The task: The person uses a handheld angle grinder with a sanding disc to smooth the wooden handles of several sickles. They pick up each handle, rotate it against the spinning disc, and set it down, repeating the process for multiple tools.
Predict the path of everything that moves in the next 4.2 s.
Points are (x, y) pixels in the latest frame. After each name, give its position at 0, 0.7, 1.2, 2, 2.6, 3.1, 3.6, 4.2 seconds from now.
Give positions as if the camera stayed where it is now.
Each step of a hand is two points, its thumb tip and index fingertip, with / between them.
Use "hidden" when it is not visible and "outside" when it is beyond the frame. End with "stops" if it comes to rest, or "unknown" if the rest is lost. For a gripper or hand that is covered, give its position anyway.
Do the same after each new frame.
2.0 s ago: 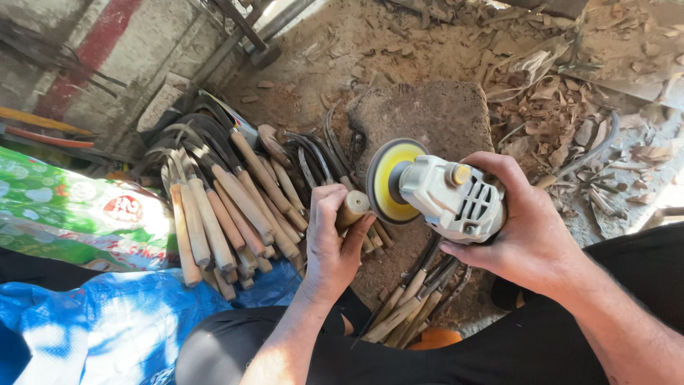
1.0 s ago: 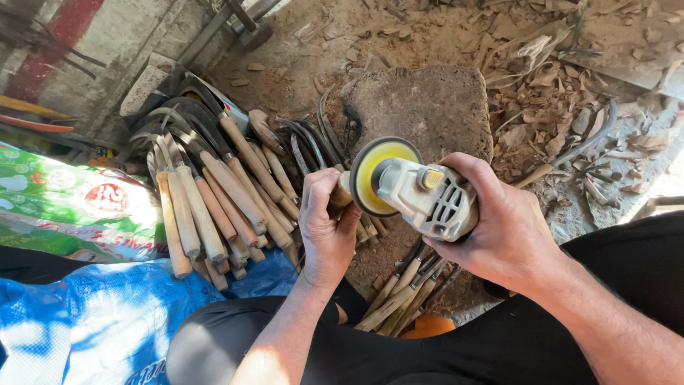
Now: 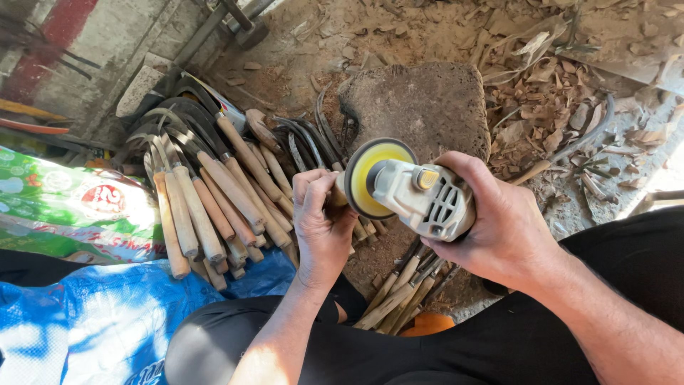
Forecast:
angle grinder with yellow sanding disc: (419, 195) (427, 186) (426, 189) (426, 188) (435, 183) (436, 185) (430, 188) (438, 181)
sickle with wooden handle: (336, 198) (339, 197) (341, 194) (344, 198) (349, 227) (351, 232) (345, 244) (340, 247)
left hand: (366, 200)/(345, 178) (365, 198)/(341, 178) (365, 201)/(350, 170) (362, 206)/(347, 186) (356, 209)/(351, 183) (353, 207)/(358, 181) (345, 204)/(355, 180) (334, 203)/(343, 180)
right hand: (426, 241)/(442, 157) (429, 231)/(449, 151) (433, 236)/(449, 153) (433, 235)/(448, 151) (438, 230)/(457, 147) (438, 234)/(454, 148) (437, 240)/(448, 153) (439, 234)/(454, 149)

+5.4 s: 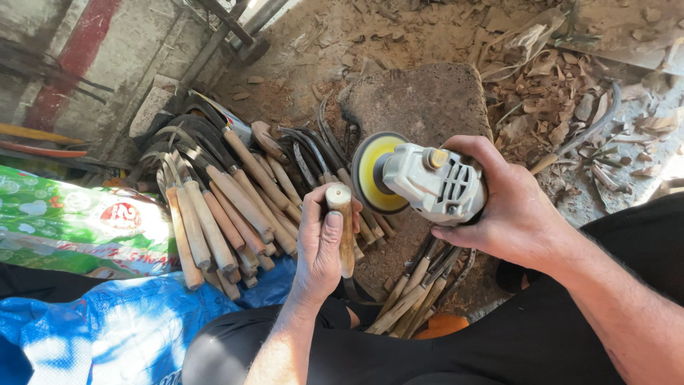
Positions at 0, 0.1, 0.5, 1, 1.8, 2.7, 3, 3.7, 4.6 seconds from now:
angle grinder with yellow sanding disc: (427, 182) (429, 188) (427, 189) (419, 194) (420, 196) (546, 139) (542, 132) (516, 169) (459, 185)
sickle with wooden handle: (346, 251) (348, 249) (350, 251) (347, 253) (350, 257) (299, 219) (384, 188) outside (132, 179)
left hand: (335, 213)/(344, 191) (337, 212)/(348, 189) (338, 211)/(353, 188) (329, 208)/(339, 189) (321, 206)/(339, 197) (296, 219)/(288, 212) (381, 232)/(375, 227) (200, 198)/(240, 148) (285, 182)/(257, 146)
right hand: (437, 236)/(442, 148) (434, 240)/(441, 153) (434, 241)/(440, 155) (433, 246)/(432, 163) (429, 249)/(432, 162) (495, 181)/(564, 86) (509, 174)/(561, 75) (494, 188)/(525, 100) (434, 220)/(450, 138)

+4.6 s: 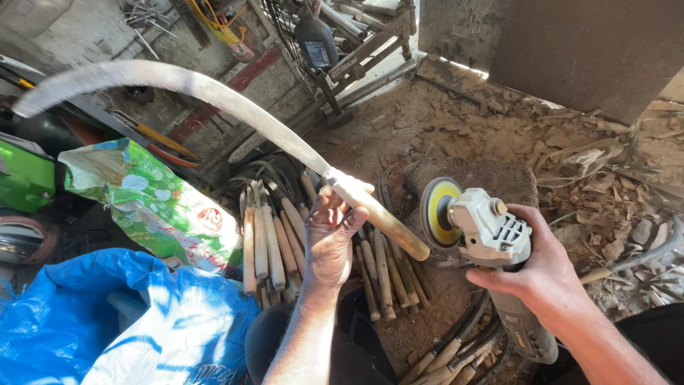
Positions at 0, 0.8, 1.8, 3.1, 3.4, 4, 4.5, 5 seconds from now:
angle grinder with yellow sanding disc: (497, 251) (504, 250) (625, 250) (566, 224) (558, 224) (532, 214) (528, 225) (534, 231)
sickle with wooden handle: (333, 179) (367, 200) (427, 261) (459, 320) stops
sickle with wooden handle: hidden hidden (378, 236) (378, 236) (375, 222) (335, 160) (363, 165) (351, 173)
left hand: (365, 213)/(351, 184) (377, 219)/(370, 191) (435, 268)/(431, 266) (388, 274)/(368, 264) (384, 252)/(367, 250) (358, 199)/(352, 194) (379, 195)/(371, 170) (372, 199)/(361, 171)
right hand: (472, 274)/(495, 214) (476, 277)/(502, 214) (592, 243)/(604, 227) (527, 256)/(584, 198) (521, 251)/(572, 193) (502, 252)/(548, 196) (500, 252)/(541, 200) (505, 260)/(547, 207)

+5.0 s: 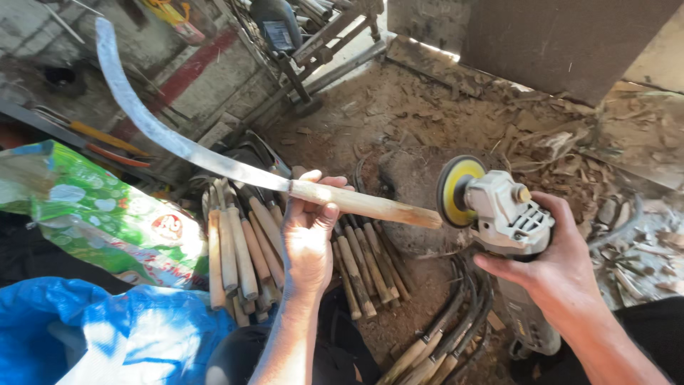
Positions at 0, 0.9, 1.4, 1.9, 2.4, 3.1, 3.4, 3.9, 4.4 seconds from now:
angle grinder with yellow sanding disc: (509, 227) (497, 239) (469, 237) (454, 241) (456, 245) (467, 236) (471, 233) (461, 237) (461, 239)
sickle with wooden handle: (297, 189) (352, 211) (400, 214) (410, 216) (411, 219) (419, 223) (413, 210) (420, 218) (412, 231)
left hand: (334, 205)/(321, 173) (366, 224)/(353, 205) (379, 231)/(374, 213) (387, 238)/(378, 213) (379, 236)/(378, 215) (383, 236)/(389, 214) (391, 236)/(378, 208) (388, 237)/(383, 213) (379, 234)/(377, 212)
right hand: (480, 260)/(521, 199) (470, 270)/(509, 207) (458, 286)/(486, 211) (448, 287)/(475, 209) (446, 291)/(471, 213) (453, 282)/(478, 207) (455, 277)/(485, 208) (450, 280)/(475, 210) (450, 282)/(474, 210)

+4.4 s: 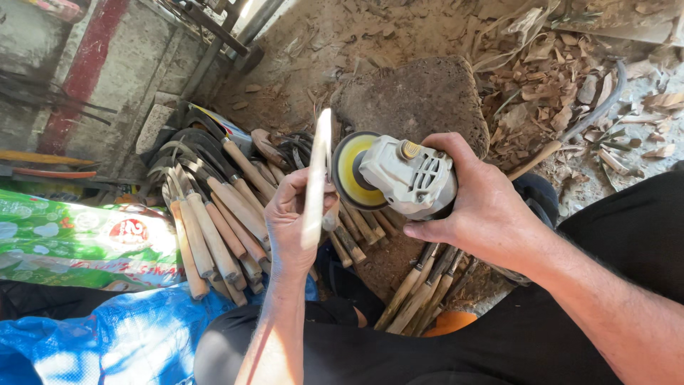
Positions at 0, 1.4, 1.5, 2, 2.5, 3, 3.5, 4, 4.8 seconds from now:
angle grinder with yellow sanding disc: (408, 180) (412, 181) (413, 181) (416, 183) (420, 177) (412, 165) (393, 173) stops
sickle with wooden handle: (324, 192) (323, 181) (325, 183) (331, 185) (329, 177) (329, 179) (338, 182) (346, 187) (339, 178)
left hand: (327, 194)/(319, 171) (316, 195)/(322, 171) (318, 197)/(326, 175) (315, 194)/(328, 176) (315, 191)/(332, 176) (341, 202)/(328, 175) (344, 208)/(333, 179) (354, 213)/(343, 183) (344, 204)/(338, 177)
right hand: (403, 229)/(418, 144) (406, 234)/(422, 148) (405, 234)/(420, 148) (409, 235)/(419, 151) (410, 226)/(430, 143) (415, 204)/(431, 129) (415, 203)/(408, 135) (413, 202)/(399, 140) (416, 203)/(407, 136)

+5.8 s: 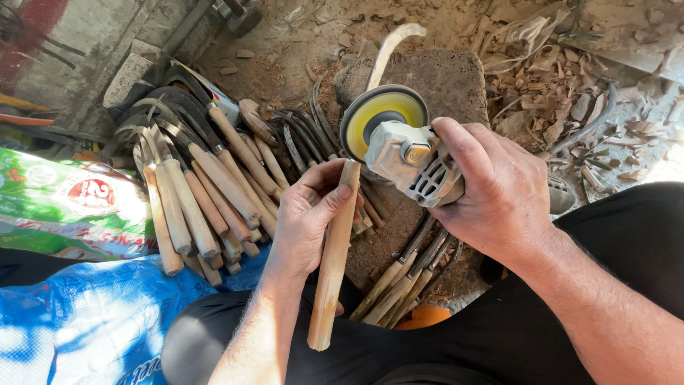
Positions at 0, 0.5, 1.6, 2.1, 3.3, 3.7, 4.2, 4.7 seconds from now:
angle grinder with yellow sanding disc: (411, 158) (416, 157) (408, 155) (461, 139) (452, 152) (446, 154) (403, 157) (378, 157)
sickle with wooden handle: (352, 164) (338, 159) (351, 166) (316, 163) (318, 159) (327, 164) (306, 143) (302, 137)
left hand: (348, 189)/(351, 165) (325, 180)/(344, 159) (350, 192)/(350, 166) (307, 180)/(325, 150) (323, 167)/(313, 152) (309, 162)/(296, 139) (263, 144)/(270, 136) (269, 139)/(270, 133)
right hand: (426, 193)/(439, 120) (435, 198)/(439, 122) (424, 181)/(438, 112) (430, 186)/(474, 101) (425, 198)/(458, 115) (424, 196)/(454, 123) (387, 195)/(410, 134) (371, 196)/(386, 135)

